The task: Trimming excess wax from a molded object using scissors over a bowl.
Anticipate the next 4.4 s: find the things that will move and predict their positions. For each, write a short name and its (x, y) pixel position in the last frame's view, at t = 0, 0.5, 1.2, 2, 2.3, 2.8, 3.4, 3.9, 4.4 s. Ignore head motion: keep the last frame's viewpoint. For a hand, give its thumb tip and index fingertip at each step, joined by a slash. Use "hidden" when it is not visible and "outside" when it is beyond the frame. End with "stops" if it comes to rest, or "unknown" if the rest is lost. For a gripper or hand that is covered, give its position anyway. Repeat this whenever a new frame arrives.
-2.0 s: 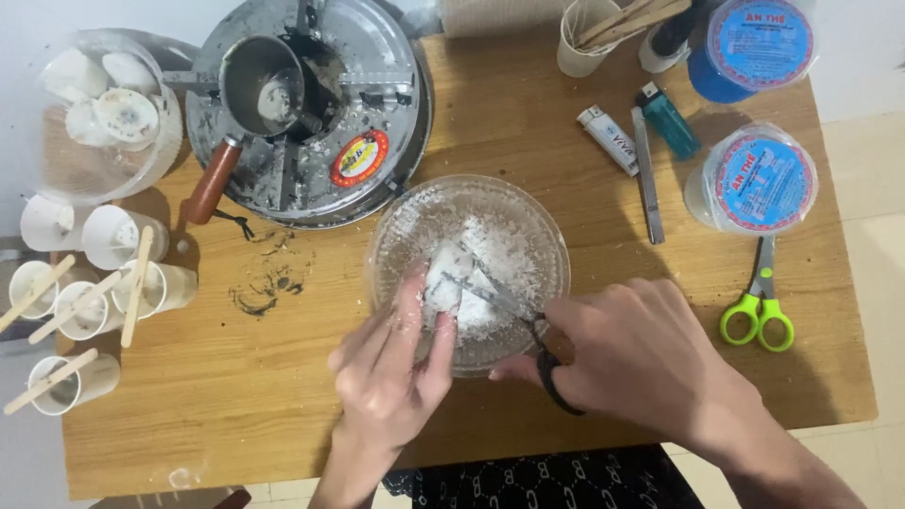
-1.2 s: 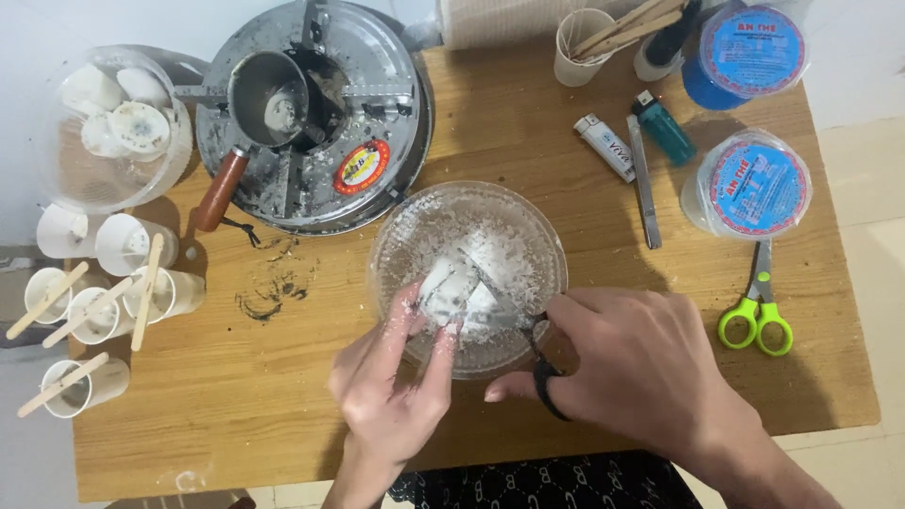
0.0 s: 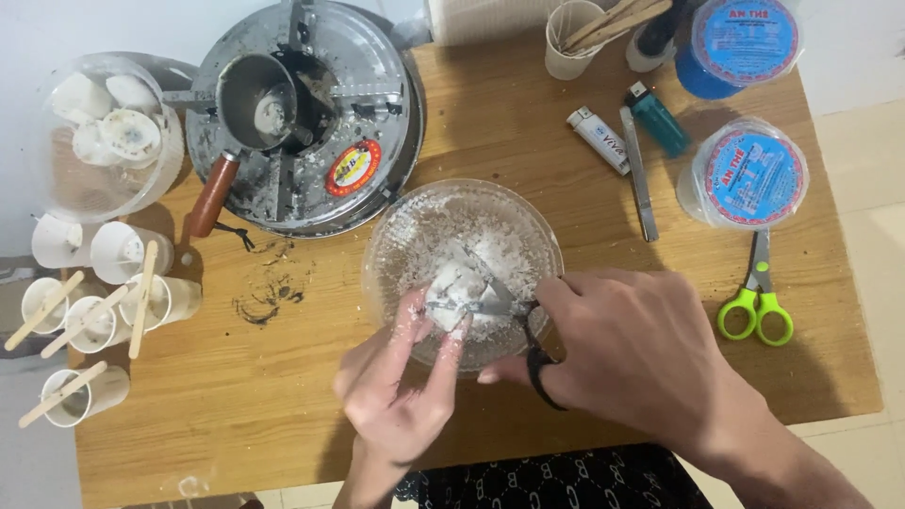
white molded wax piece: (454, 294) (444, 287) (443, 282) (454, 294) (441, 289) (448, 277) (441, 280) (447, 284) (437, 289)
left hand: (447, 334)/(404, 302) (432, 326)/(398, 294) (433, 318)/(397, 285) (457, 324)/(423, 296) (436, 329)/(392, 299) (464, 321)/(423, 278) (451, 319)/(424, 295) (457, 327)/(417, 284) (440, 333)/(399, 297)
right hand: (487, 371)/(557, 306) (500, 356)/(582, 333) (503, 337)/(580, 332) (508, 347)/(564, 318) (504, 354)/(589, 341) (487, 350)/(564, 305) (506, 325)/(567, 312) (501, 334)/(580, 304) (518, 330)/(588, 324)

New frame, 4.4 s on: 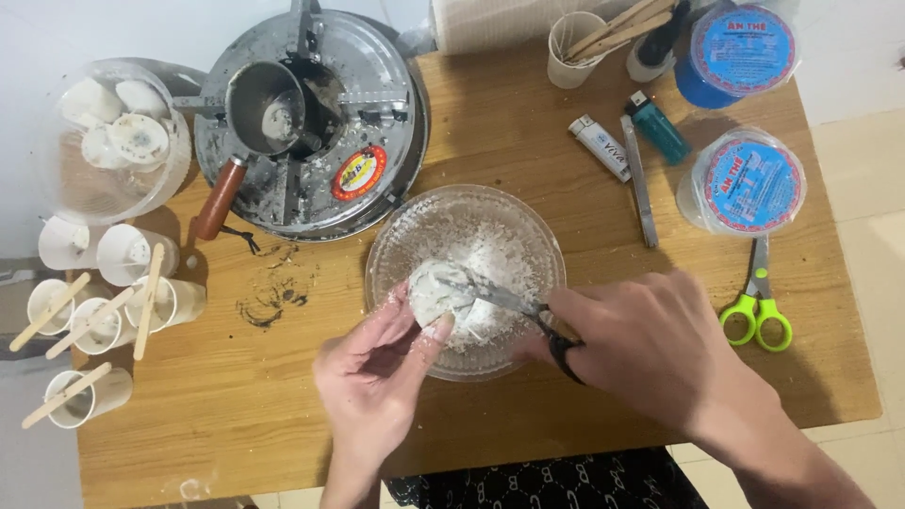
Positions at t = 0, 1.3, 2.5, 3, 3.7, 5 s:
black-handled scissors: (534, 310) (554, 286) (556, 264) (635, 254) (585, 231) (545, 281)
white molded wax piece: (441, 293) (431, 285) (482, 256) (437, 251) (430, 271) (458, 278)
left hand: (443, 336)/(404, 300) (425, 321)/(397, 285) (475, 334)/(496, 274) (401, 282)/(432, 257) (441, 312)/(405, 278) (504, 310)/(436, 253)
right hand: (520, 333)/(589, 328) (537, 321)/(627, 314) (627, 242)/(630, 285) (650, 290)/(722, 246) (587, 273)/(638, 220) (536, 331)/(598, 271)

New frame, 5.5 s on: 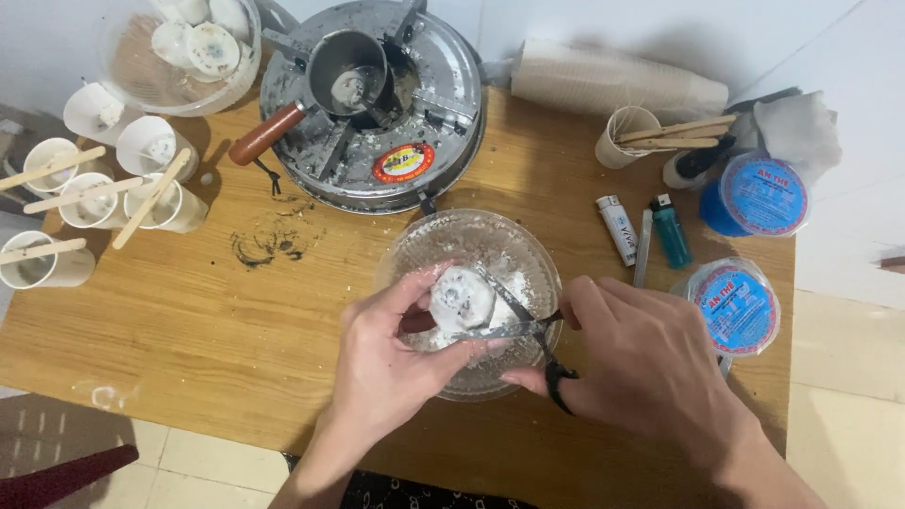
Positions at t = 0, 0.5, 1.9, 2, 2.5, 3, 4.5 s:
white molded wax piece: (462, 298) (463, 309) (468, 316) (464, 315) (463, 314) (463, 314) (456, 309)
left hand: (498, 342)/(459, 270) (490, 342)/(464, 271) (493, 345)/(468, 281) (494, 343)/(470, 280) (489, 341)/(463, 277) (488, 339)/(463, 276) (483, 332)/(441, 270)
right hand: (505, 369)/(579, 322) (500, 368)/(580, 318) (508, 375)/(578, 347) (512, 371)/(595, 361) (501, 378)/(581, 356) (500, 378)/(581, 353) (506, 381)/(599, 369)

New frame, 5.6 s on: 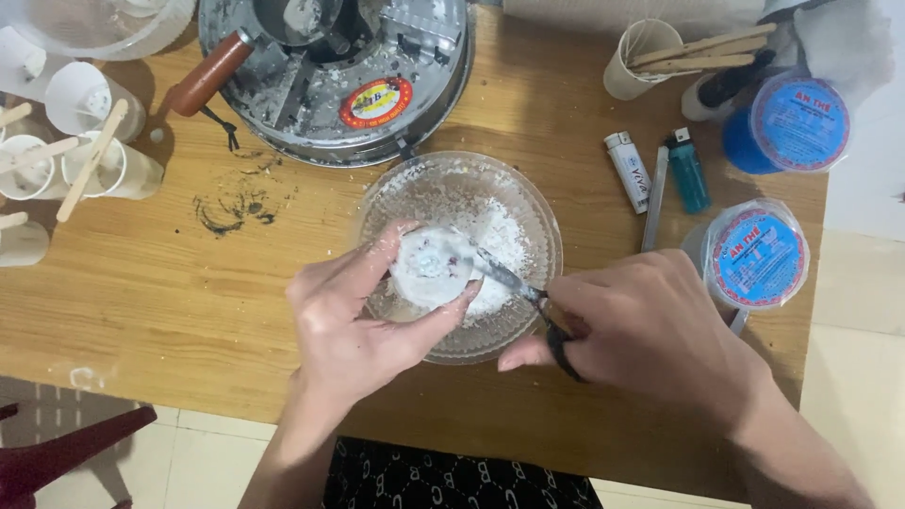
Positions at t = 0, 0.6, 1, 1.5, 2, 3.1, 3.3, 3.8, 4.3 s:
black-handled scissors: (534, 296) (538, 304) (528, 303) (543, 310) (532, 301) (526, 306) (530, 310) (535, 321) (535, 318)
white molded wax piece: (433, 267) (436, 277) (451, 278) (436, 279) (437, 275) (454, 287) (445, 275) (447, 296) (458, 298)
left hand: (468, 289)/(406, 227) (474, 291)/(411, 232) (480, 295)/(427, 236) (475, 295)/(417, 234) (475, 294)/(411, 228) (488, 332)/(470, 259) (467, 331)/(454, 237) (489, 335)/(466, 268) (494, 346)/(478, 267)
right hand: (501, 347)/(612, 327) (510, 360)/(614, 340) (481, 371)/(594, 332) (516, 380)/(617, 337) (498, 356)/(611, 340) (484, 379)/(597, 329) (483, 382)/(597, 325) (502, 366)/(596, 343) (489, 359)/(599, 334)

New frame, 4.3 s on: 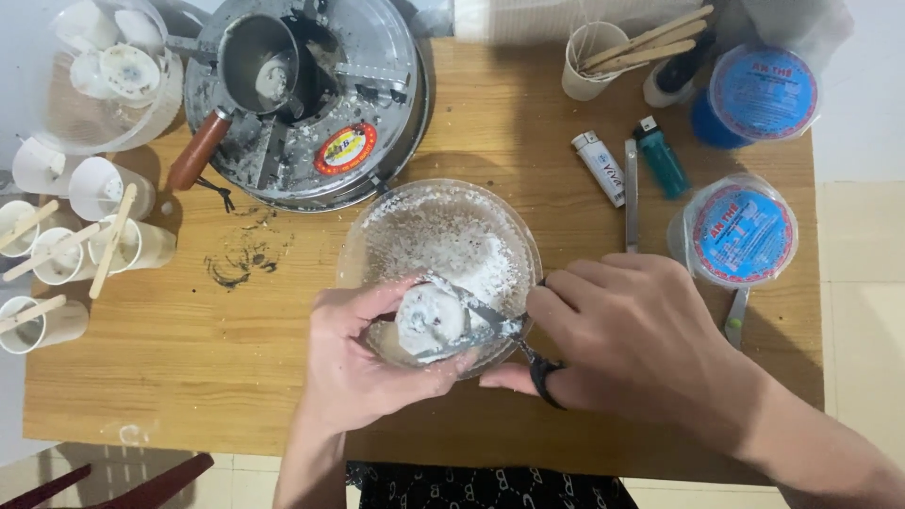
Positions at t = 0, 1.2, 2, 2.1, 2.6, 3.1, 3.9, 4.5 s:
black-handled scissors: (511, 328) (500, 316) (496, 322) (496, 323) (508, 331) (506, 321) (501, 310) (499, 320)
white molded wax piece: (431, 321) (420, 315) (414, 292) (414, 290) (403, 290) (427, 307) (407, 295) (423, 316)
left hand: (472, 362)/(446, 289) (454, 348)/(424, 270) (443, 314)/(385, 263) (446, 314)/(382, 258) (431, 304)/(374, 257) (458, 325)/(400, 267) (437, 306)/(383, 255) (455, 350)/(419, 273)
right hand: (474, 374)/(573, 335) (473, 386)/(562, 324) (486, 346)/(561, 359) (488, 349)/(561, 363) (481, 360)/(572, 344) (487, 355)/(577, 354) (473, 365)/(574, 341) (477, 366)/(567, 348)

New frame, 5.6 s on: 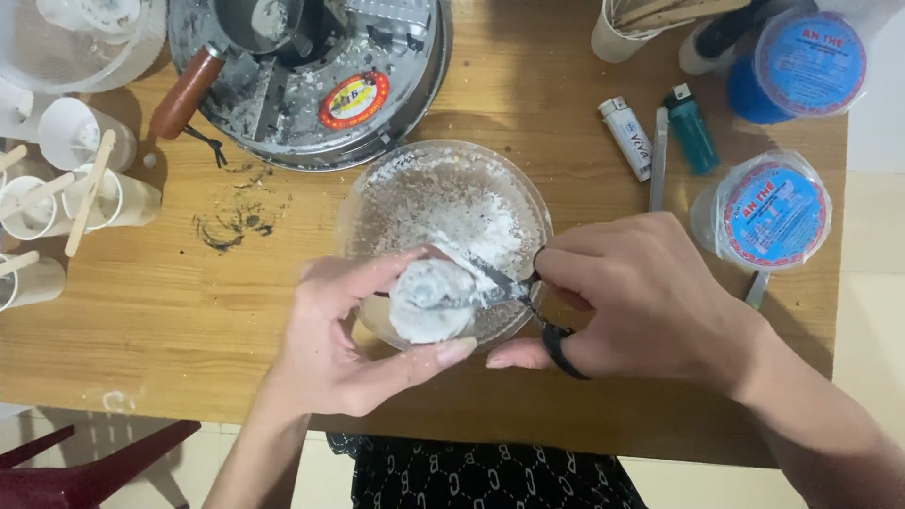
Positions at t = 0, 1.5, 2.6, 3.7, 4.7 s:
black-handled scissors: (519, 290) (514, 289) (520, 284) (532, 259) (566, 244)
white molded wax piece: (433, 301) (441, 274) (446, 271) hidden hidden
left hand: (462, 354)/(444, 263) (466, 292)/(395, 230) (475, 286)/(409, 222) (494, 250)/(516, 222) (415, 210)/(434, 211)
right hand: (490, 357)/(601, 301) (485, 344)/(591, 329) (487, 346)/(592, 320) (619, 253)/(608, 299) (631, 263)/(652, 274)

